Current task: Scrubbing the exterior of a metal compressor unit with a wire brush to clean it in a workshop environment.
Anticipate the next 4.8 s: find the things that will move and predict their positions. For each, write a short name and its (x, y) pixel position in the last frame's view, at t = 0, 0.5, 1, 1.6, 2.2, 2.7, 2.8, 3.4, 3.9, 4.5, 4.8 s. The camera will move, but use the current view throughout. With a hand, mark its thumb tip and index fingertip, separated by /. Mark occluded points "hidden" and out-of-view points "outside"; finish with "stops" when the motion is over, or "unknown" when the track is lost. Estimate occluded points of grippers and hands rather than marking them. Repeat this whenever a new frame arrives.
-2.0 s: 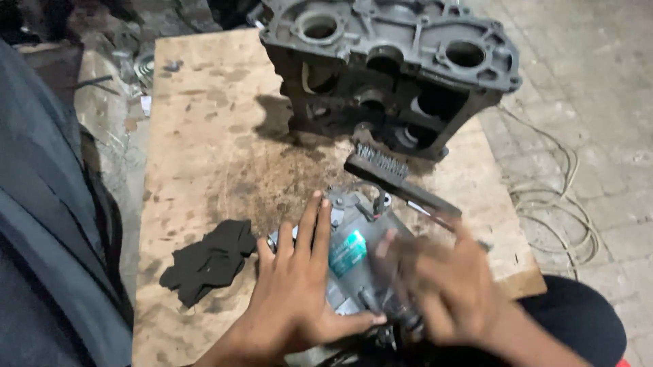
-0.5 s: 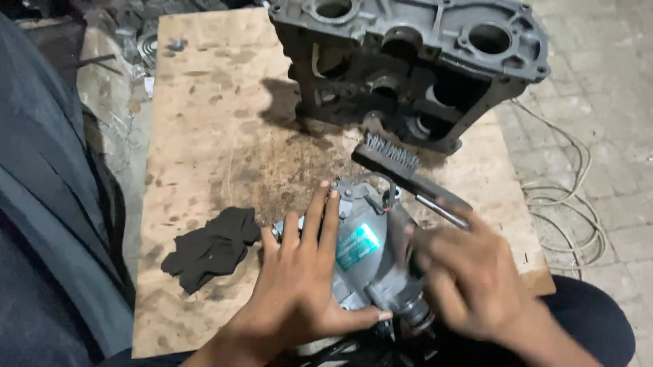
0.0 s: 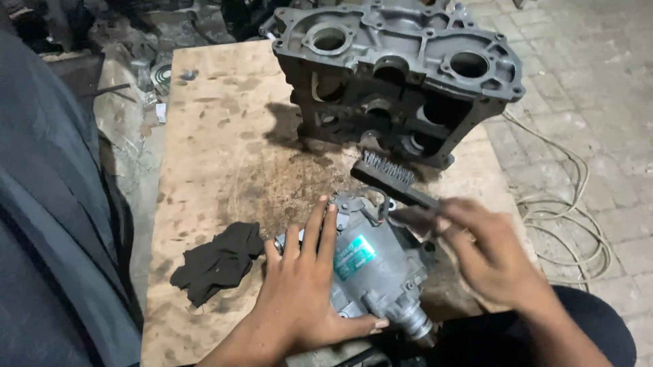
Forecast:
folded dark sandpaper sheet: (416, 221) (466, 197) (436, 210) (402, 231) (367, 269) (362, 287) (369, 250) (386, 243) (363, 254) (359, 247) (368, 251)
left hand: (380, 324)/(327, 209) (382, 318)/(398, 259) (410, 317)/(392, 228) (375, 335)/(320, 207) (373, 322)/(319, 203) (378, 321)/(324, 205) (377, 320)/(324, 204) (380, 325)/(322, 205) (376, 325)/(322, 204) (379, 326)/(322, 208) (379, 323)/(327, 209)
right hand: (446, 227)/(423, 222) (459, 206)/(460, 194) (445, 223)/(431, 193) (414, 259)/(396, 233) (391, 293)/(363, 265) (393, 297)/(369, 274) (407, 271)/(374, 257) (413, 266)/(391, 242) (404, 267)/(377, 239) (399, 269)/(376, 238) (405, 266)/(385, 238)

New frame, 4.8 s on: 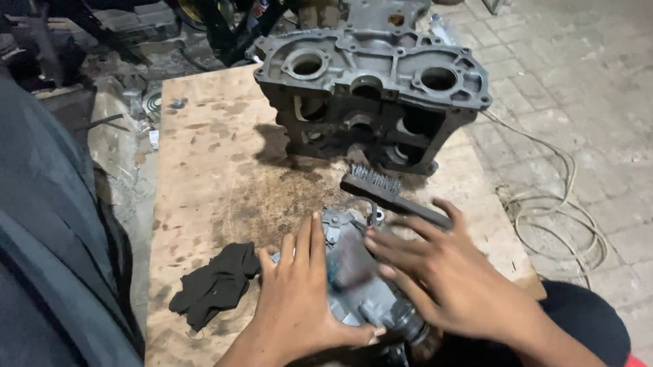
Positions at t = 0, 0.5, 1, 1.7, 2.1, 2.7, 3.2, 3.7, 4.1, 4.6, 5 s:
folded dark sandpaper sheet: (355, 259) (353, 258) (401, 287) (445, 220) (423, 216) (378, 271) (389, 251) (352, 291) (364, 283) (383, 268) (396, 240)
right hand: (391, 271)/(371, 245) (391, 272)/(369, 248) (437, 282)/(405, 287) (443, 233)/(437, 216) (441, 228)/(423, 205) (392, 311)/(372, 285) (394, 291)/(385, 267) (383, 311)/(379, 315) (388, 307)/(386, 321) (396, 300)/(383, 294) (400, 268)/(393, 266)

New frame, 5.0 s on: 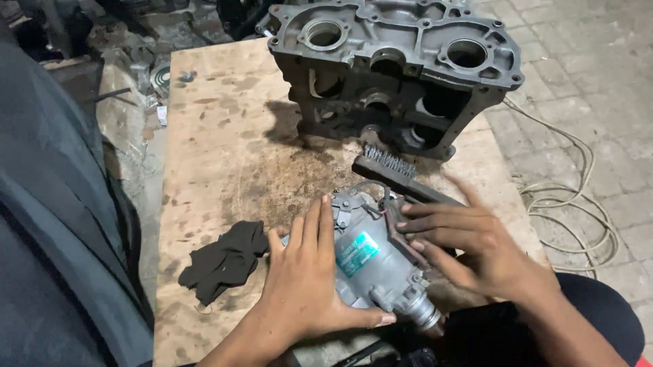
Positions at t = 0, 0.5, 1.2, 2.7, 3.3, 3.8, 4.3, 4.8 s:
folded dark sandpaper sheet: (408, 232) (366, 286) (364, 278) (374, 247) (372, 252) (358, 253) (378, 237) (372, 249)
left hand: (385, 321)/(323, 205) (384, 322)/(322, 204) (386, 319)/(324, 205) (387, 319)/(326, 208) (387, 318)/(325, 218) (389, 318)/(323, 219) (391, 319)/(321, 212) (391, 317)/(322, 212)
right hand: (411, 261)/(403, 259) (387, 299)/(385, 297) (388, 302)/(379, 299) (375, 274)/(391, 226) (373, 286)/(356, 180) (357, 292)/(336, 190) (388, 271)/(382, 157) (387, 271)/(372, 163)

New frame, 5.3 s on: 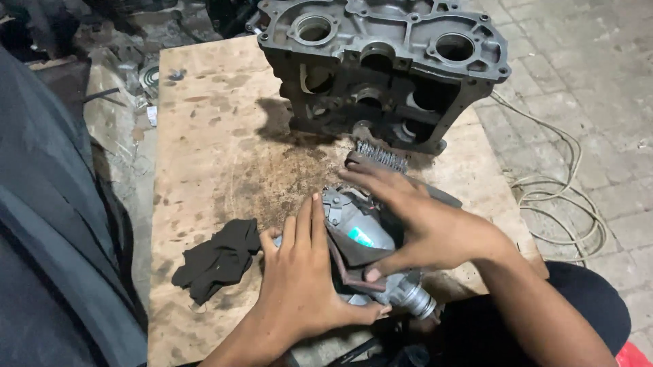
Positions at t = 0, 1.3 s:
folded dark sandpaper sheet: (357, 259) (366, 243)

